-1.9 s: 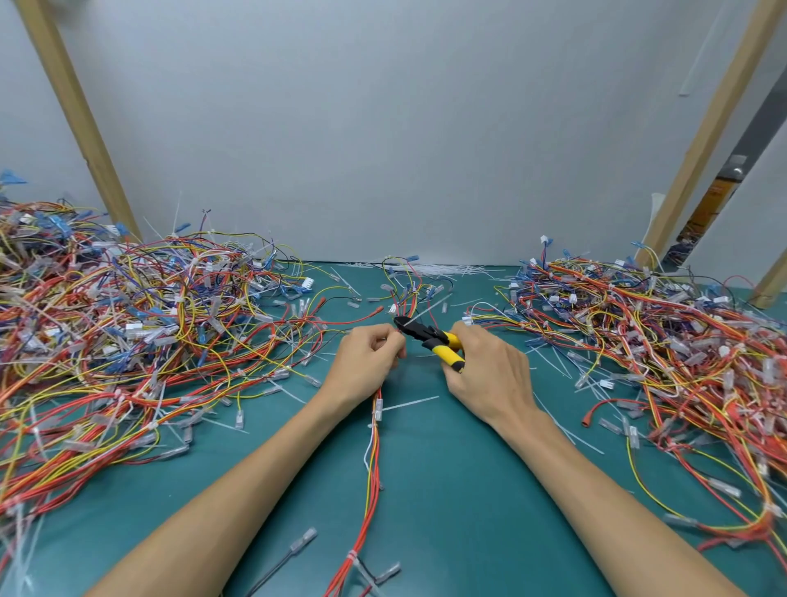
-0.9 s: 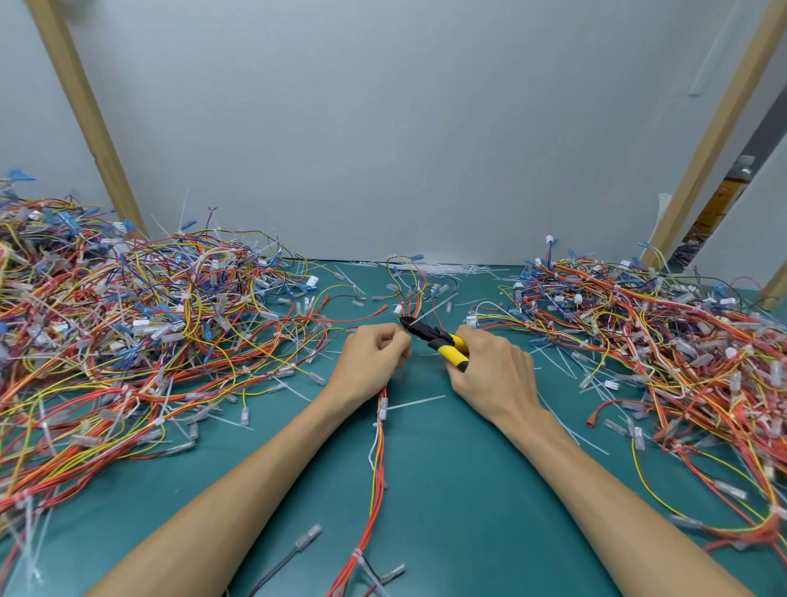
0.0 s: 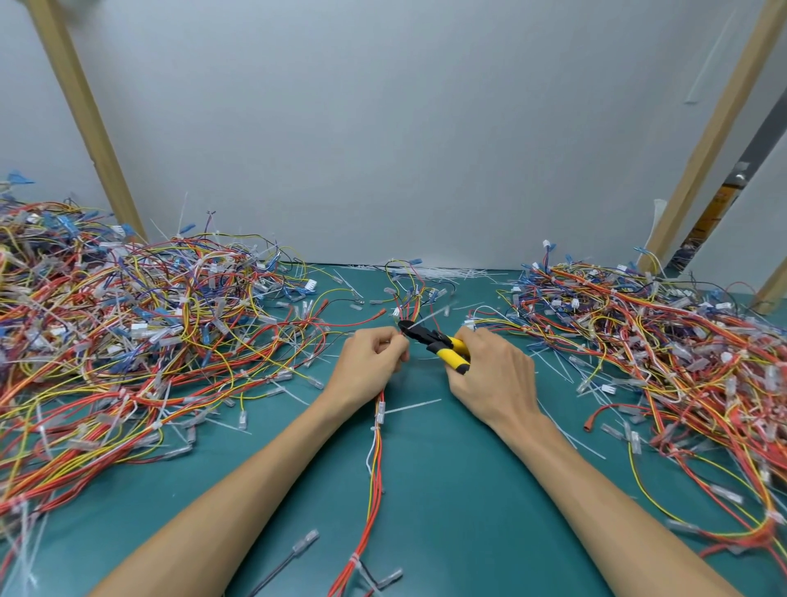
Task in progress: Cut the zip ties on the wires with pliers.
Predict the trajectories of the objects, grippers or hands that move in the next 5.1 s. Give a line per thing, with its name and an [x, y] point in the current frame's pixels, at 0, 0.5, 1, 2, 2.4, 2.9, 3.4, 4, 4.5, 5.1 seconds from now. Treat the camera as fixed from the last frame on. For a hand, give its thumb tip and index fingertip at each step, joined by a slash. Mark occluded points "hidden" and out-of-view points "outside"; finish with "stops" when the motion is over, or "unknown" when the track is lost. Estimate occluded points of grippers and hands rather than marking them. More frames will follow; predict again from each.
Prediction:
yellow and black cutting pliers: [440, 345] [443, 345] [446, 345] [441, 341] [441, 342] [443, 342] [443, 344] [444, 344] [454, 332] [515, 312]
red and yellow wire harness: [380, 412] [379, 413] [379, 414] [378, 412] [378, 411] [377, 410] [379, 410] [378, 411] [379, 410] [417, 406]
left hand: [404, 345]/[403, 364] [403, 344]/[402, 363] [402, 344]/[403, 365] [403, 343]/[401, 363] [403, 341]/[402, 361] [398, 342]/[398, 359] [402, 341]/[400, 361] [401, 344]/[400, 364] [400, 340]/[400, 360] [412, 348]/[429, 331]
right hand: [448, 358]/[464, 358] [453, 359]/[468, 350] [456, 355]/[472, 352] [450, 354]/[463, 347] [449, 353]/[468, 352] [448, 349]/[461, 342] [449, 354]/[470, 353] [449, 354]/[470, 355] [460, 346]/[477, 348] [499, 318]/[508, 344]

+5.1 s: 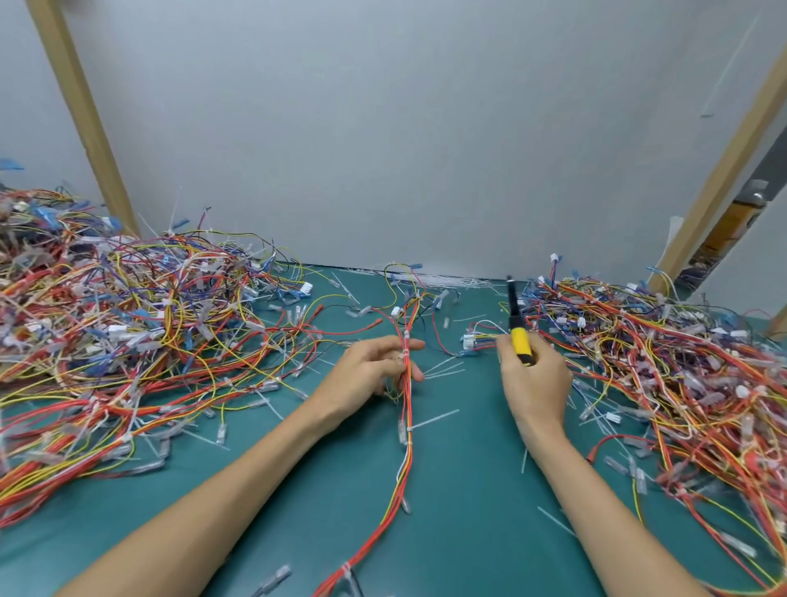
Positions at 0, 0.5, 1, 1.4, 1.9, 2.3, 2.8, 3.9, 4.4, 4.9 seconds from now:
yellow and black cutting pliers: [519, 330] [496, 335] [527, 326] [523, 327] [531, 328] [545, 333] [572, 330] [483, 307] [522, 321] [465, 339]
red and yellow wire harness: [408, 426] [402, 409] [402, 411] [418, 416] [442, 382] [427, 350] [408, 337] [402, 346] stops
left hand: [407, 364]/[426, 346] [399, 352]/[400, 336] [401, 371]/[414, 358] [413, 404]/[436, 397] [432, 376]/[417, 378] [419, 353]/[406, 364] [386, 343]/[378, 348] [385, 349]/[382, 360] stops
right hand: [501, 335]/[510, 364] [481, 342]/[485, 348] [502, 336]/[500, 344] [498, 336]/[498, 345] [505, 334]/[503, 344] [529, 329]/[512, 334] [594, 313]/[533, 320] [466, 305]/[467, 327] [521, 343]/[526, 306] [461, 359]/[468, 322]

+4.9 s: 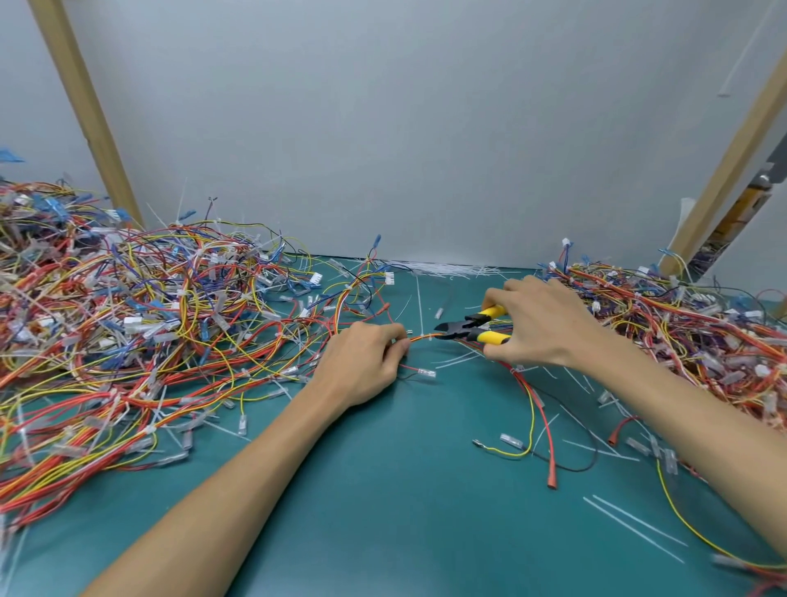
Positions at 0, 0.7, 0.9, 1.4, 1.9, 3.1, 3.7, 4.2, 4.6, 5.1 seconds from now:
yellow and black cutting pliers: [482, 326] [470, 329] [468, 331] [467, 337] [471, 345] [466, 356] stops
right hand: [479, 345]/[484, 309] [467, 345]/[469, 312] [466, 346]/[464, 316] [466, 350]/[472, 327] [467, 361]/[470, 332] [460, 374]/[478, 357] [461, 373]/[491, 371] [457, 372]/[468, 346] [457, 374]/[478, 366] [456, 372]/[479, 366]

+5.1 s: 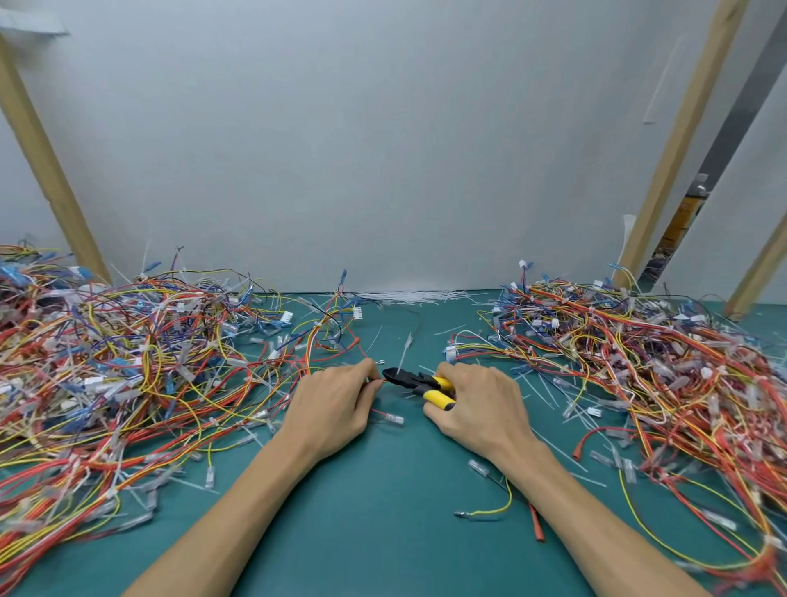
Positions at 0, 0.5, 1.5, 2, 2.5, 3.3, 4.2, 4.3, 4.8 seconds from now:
left hand: [379, 378]/[375, 379] [379, 381]/[375, 383] [375, 376]/[370, 378] [371, 373]/[364, 377] [372, 372]/[364, 376] [365, 369]/[359, 377] [363, 364]/[353, 371] [364, 364]/[354, 371] [369, 365]/[359, 371]
right hand: [424, 401]/[446, 393] [422, 401]/[444, 393] [425, 400]/[444, 387] [426, 400]/[447, 392] [429, 399]/[446, 386] [415, 395]/[441, 379] stops

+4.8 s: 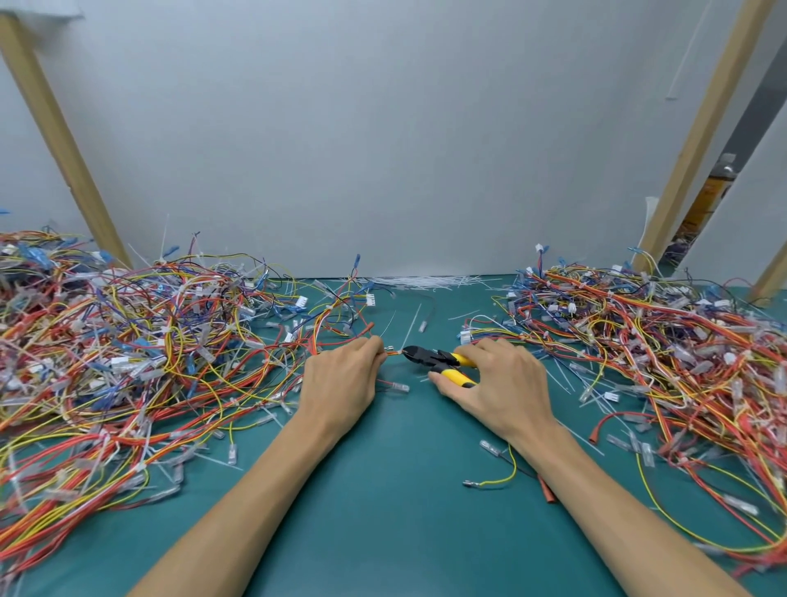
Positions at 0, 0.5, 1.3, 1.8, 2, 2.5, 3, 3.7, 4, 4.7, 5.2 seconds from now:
yellow and black cutting pliers: [448, 363] [447, 364] [447, 365] [445, 366] [445, 365] [445, 366] [446, 367] [447, 367] [448, 362] [468, 341] [518, 331]
red and yellow wire harness: [395, 352] [394, 353] [394, 354] [393, 353] [393, 353] [394, 353] [393, 353] [395, 356] [396, 348] [406, 340] [419, 359]
left hand: [384, 348]/[374, 354] [383, 351]/[373, 359] [383, 349]/[372, 358] [381, 351]/[371, 360] [381, 349]/[371, 359] [381, 351]/[372, 359] [382, 349]/[373, 355] [387, 352]/[378, 359] [386, 347]/[380, 353] [383, 346]/[381, 352] [395, 348]/[360, 374]
right hand: [433, 375]/[459, 362] [432, 375]/[457, 364] [431, 377]/[458, 369] [430, 376]/[454, 368] [430, 375]/[455, 367] [429, 377]/[461, 378] [430, 376]/[457, 369] [431, 378]/[461, 379] [433, 372]/[455, 365] [454, 334]/[482, 366] [527, 311]/[493, 335]

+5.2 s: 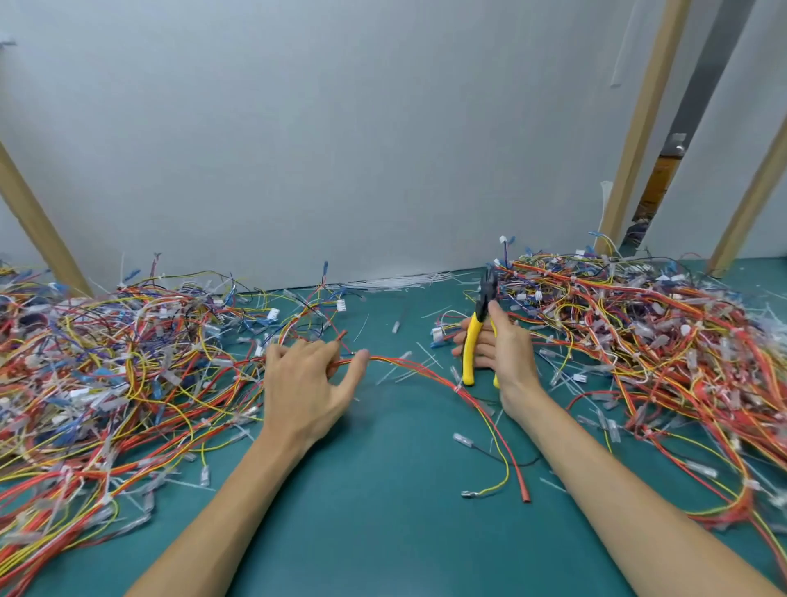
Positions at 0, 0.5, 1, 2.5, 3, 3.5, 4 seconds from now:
yellow and black cutting pliers: [484, 322] [482, 322] [487, 319] [499, 320] [488, 322] [479, 330] [458, 336]
red and yellow wire harness: [387, 359] [381, 362] [384, 385] [374, 333] [378, 356] [370, 345] [363, 335]
left hand: [362, 352]/[330, 381] [342, 353]/[348, 356] [345, 374]/[372, 369] [413, 392]/[410, 383] [413, 373]/[419, 395] [404, 370]/[406, 381] [370, 353]/[381, 367]
right hand: [491, 302]/[460, 329] [488, 301]/[458, 334] [497, 300]/[464, 330] [508, 300]/[470, 323] [496, 301]/[462, 331] [484, 308]/[454, 342] [450, 339]/[455, 342]

